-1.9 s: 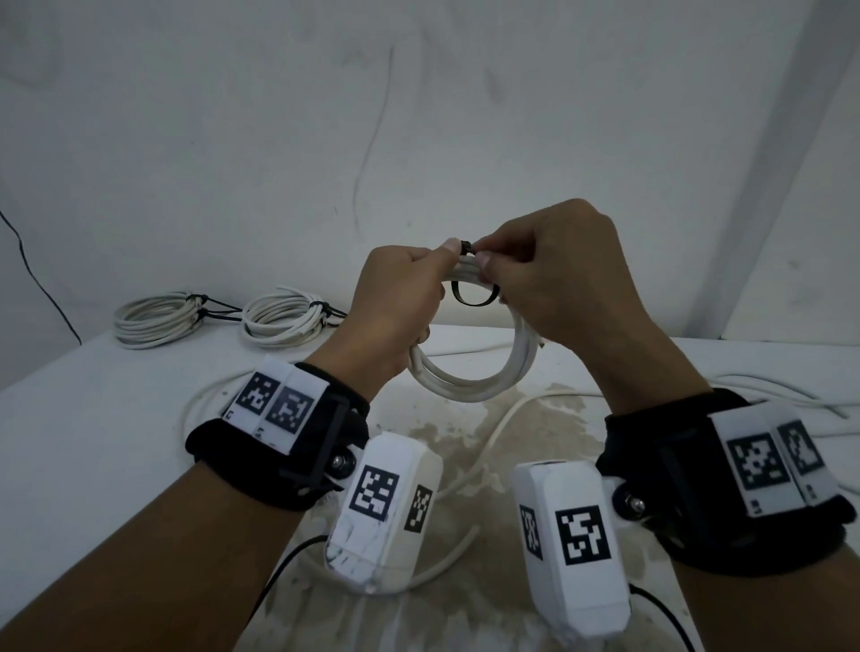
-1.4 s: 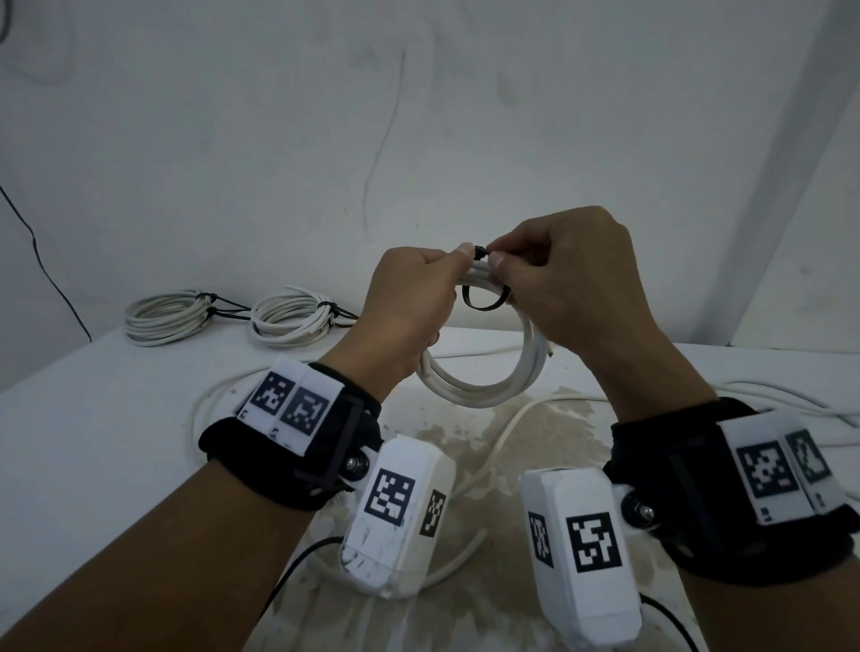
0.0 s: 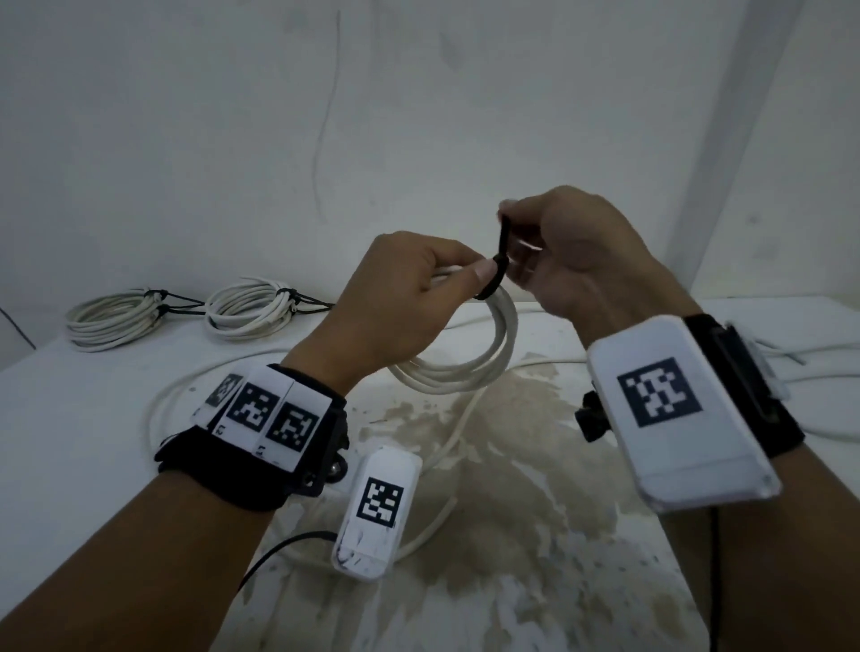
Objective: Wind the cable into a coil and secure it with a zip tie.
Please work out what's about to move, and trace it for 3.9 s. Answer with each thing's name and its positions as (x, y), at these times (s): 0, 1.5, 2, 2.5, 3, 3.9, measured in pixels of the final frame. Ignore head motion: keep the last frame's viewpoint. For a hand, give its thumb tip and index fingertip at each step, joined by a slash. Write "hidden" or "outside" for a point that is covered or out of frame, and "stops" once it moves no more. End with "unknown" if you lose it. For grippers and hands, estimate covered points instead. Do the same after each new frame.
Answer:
small white cable coil: (454, 333) (470, 335) (461, 335) (367, 266) (370, 267) (375, 315)
black zip tie: (499, 265) (480, 254) (471, 253) (407, 213) (409, 253) (419, 308)
long white cable: (427, 532) (427, 532) (427, 532) (427, 532) (427, 532) (284, 509)
left hand: (485, 257)/(495, 275) (470, 230)/(478, 262) (456, 237)/(457, 264) (313, 185)/(339, 226) (332, 358)/(313, 360) (262, 412)/(242, 424)
right hand: (497, 213)/(495, 212) (476, 244)/(472, 261) (462, 229)/(456, 258) (401, 168)/(374, 215) (412, 244)/(400, 252) (396, 337)/(416, 348)

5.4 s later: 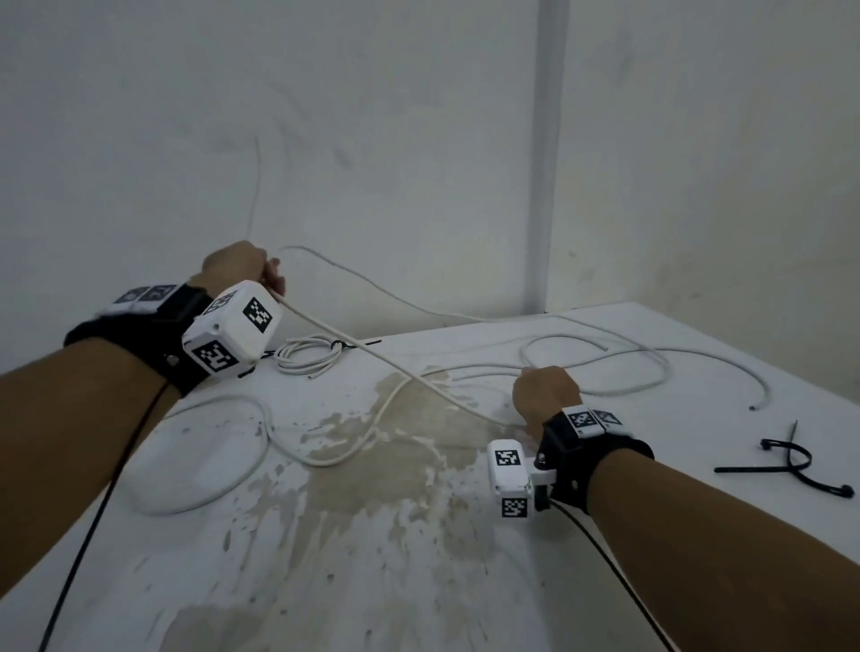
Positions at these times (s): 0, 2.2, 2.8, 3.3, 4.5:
long white cable: (396, 367) (370, 369) (278, 325) (299, 316) (294, 331)
left hand: (259, 264)/(271, 257) (229, 340)/(237, 347) (243, 257)/(264, 272) (291, 223)/(294, 250) (292, 239)/(282, 261)
right hand: (531, 378)/(533, 390) (450, 255)/(426, 282) (301, 258)/(286, 262) (324, 246)/(315, 259) (312, 260)/(314, 294)

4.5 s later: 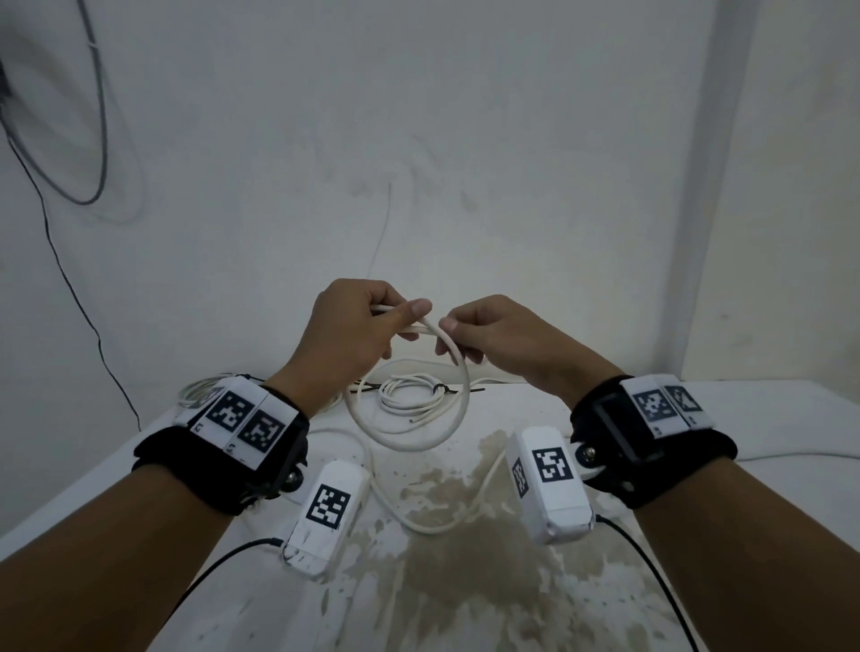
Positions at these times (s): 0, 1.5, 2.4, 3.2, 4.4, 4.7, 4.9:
long white cable: (408, 380) (548, 294) (508, 307) (450, 309) (439, 324) (436, 318) (436, 317)
left hand: (427, 297)/(413, 318) (460, 331)/(472, 320) (490, 237)/(504, 256) (442, 235)/(453, 258) (459, 246)/(459, 274) (453, 238)/(427, 274) (443, 226)/(425, 265)
right hand: (442, 318)/(440, 354) (615, 276)/(596, 289) (561, 292)/(554, 315) (510, 281)/(503, 312) (495, 276)/(477, 314) (477, 258)/(468, 281) (481, 260)/(478, 278)

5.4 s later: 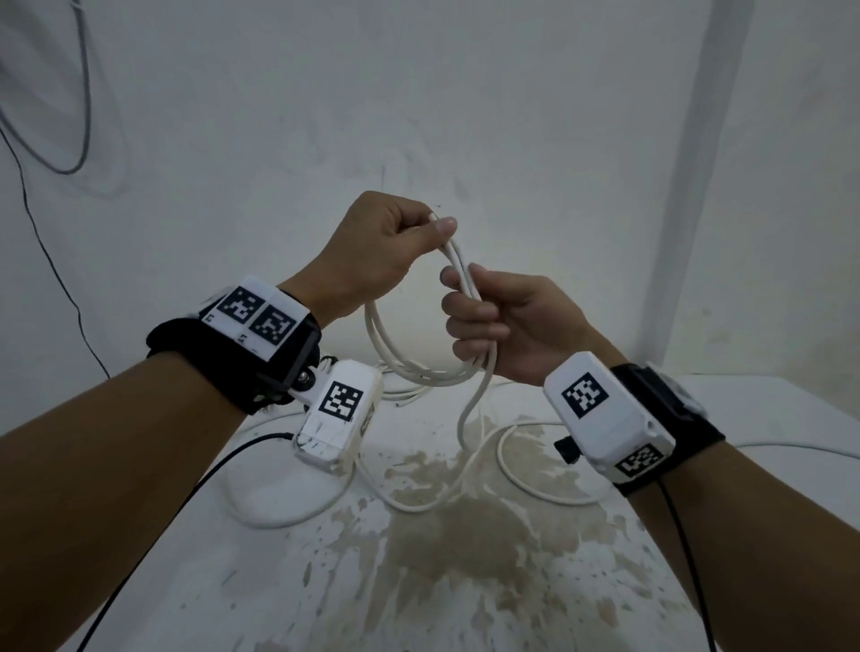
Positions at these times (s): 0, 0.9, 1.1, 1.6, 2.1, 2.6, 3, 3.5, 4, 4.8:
long white cable: (430, 307) (492, 249) (524, 279) (535, 266) (518, 286) (520, 290) (477, 294) (499, 273) (454, 307) (455, 289)
left hand: (447, 219)/(439, 249) (460, 333)/(491, 374) (424, 319)/(444, 310) (510, 318)/(496, 334) (430, 330)/(447, 318) (422, 273)/(448, 280) (450, 212)/(474, 228) (421, 291)/(438, 281) (439, 214)/(454, 256) (428, 212)/(454, 237)
right hand: (463, 271)/(447, 286) (563, 231)/(538, 249) (598, 257)/(572, 274) (605, 248)/(576, 269) (587, 269)/(558, 288) (596, 265)/(575, 289) (546, 269)/(527, 299) (569, 254)/(543, 276) (514, 271)/(504, 305) (527, 261)/(505, 294)

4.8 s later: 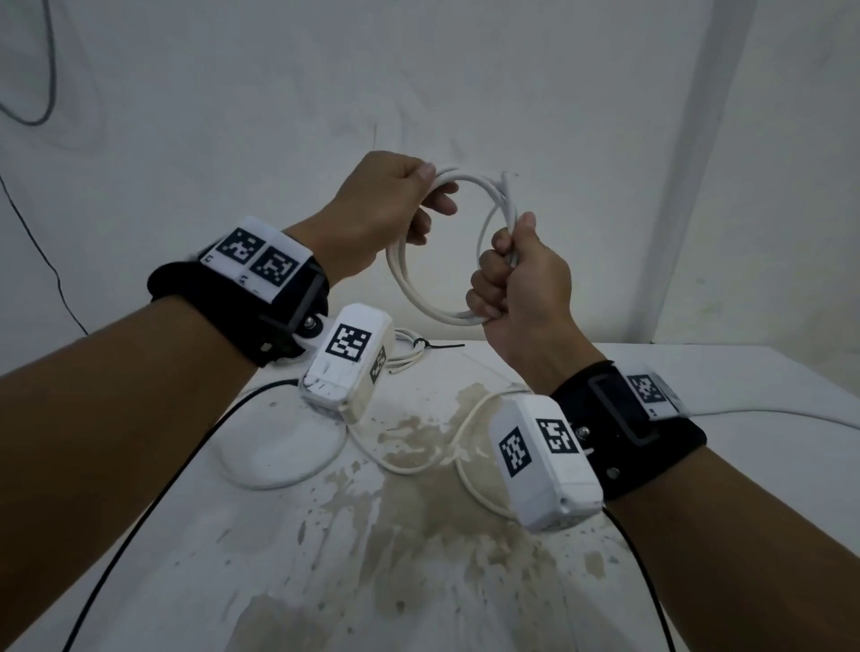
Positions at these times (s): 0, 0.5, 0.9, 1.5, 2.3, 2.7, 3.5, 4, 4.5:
long white cable: (451, 247) (420, 269) (415, 272) (418, 253) (490, 209) (547, 214) (500, 221) (450, 251) (434, 271)
left hand: (424, 165)/(451, 193) (467, 176)/(457, 227) (458, 180)/(443, 224) (443, 150)/(433, 197) (458, 286)/(492, 282) (467, 262)/(480, 249) (423, 176)/(454, 195) (433, 166)/(450, 201) (502, 175)/(468, 235)
right hand: (526, 218)/(504, 252) (485, 223)/(476, 265) (522, 176)/(517, 190) (468, 204)/(435, 243) (565, 192)/(531, 209) (618, 208)/(588, 217) (574, 211)/(539, 232) (521, 221)/(501, 261) (507, 223)/(484, 267)

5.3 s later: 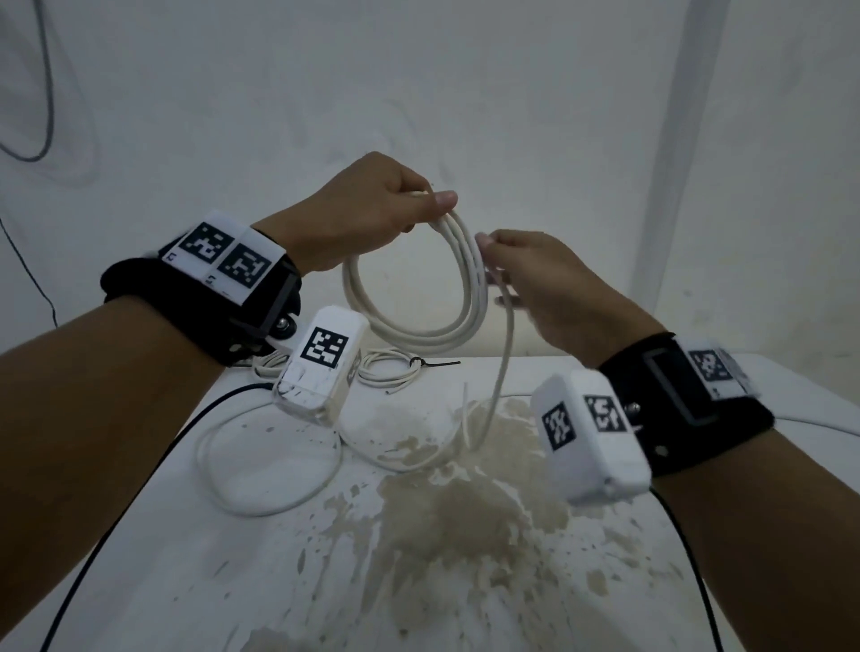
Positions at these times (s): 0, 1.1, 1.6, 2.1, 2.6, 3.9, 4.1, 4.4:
long white cable: (415, 278) (481, 262) (431, 289) (410, 314) (421, 339) (713, 465) (691, 456) (642, 429)
black zip tie: hidden hidden hidden hidden hidden outside outside (795, 458)
left hand: (453, 192)/(434, 229) (411, 298)/(419, 289) (404, 207)/(426, 238) (452, 220)/(425, 270) (453, 278)/(436, 287) (758, 371)/(735, 395) (735, 362)/(710, 386) (683, 341)/(656, 365)
right hand: (480, 237)/(464, 267) (549, 226)/(521, 275) (490, 237)/(485, 296) (474, 229)/(459, 310) (462, 282)/(461, 324) outside outside (833, 427)/(824, 423)

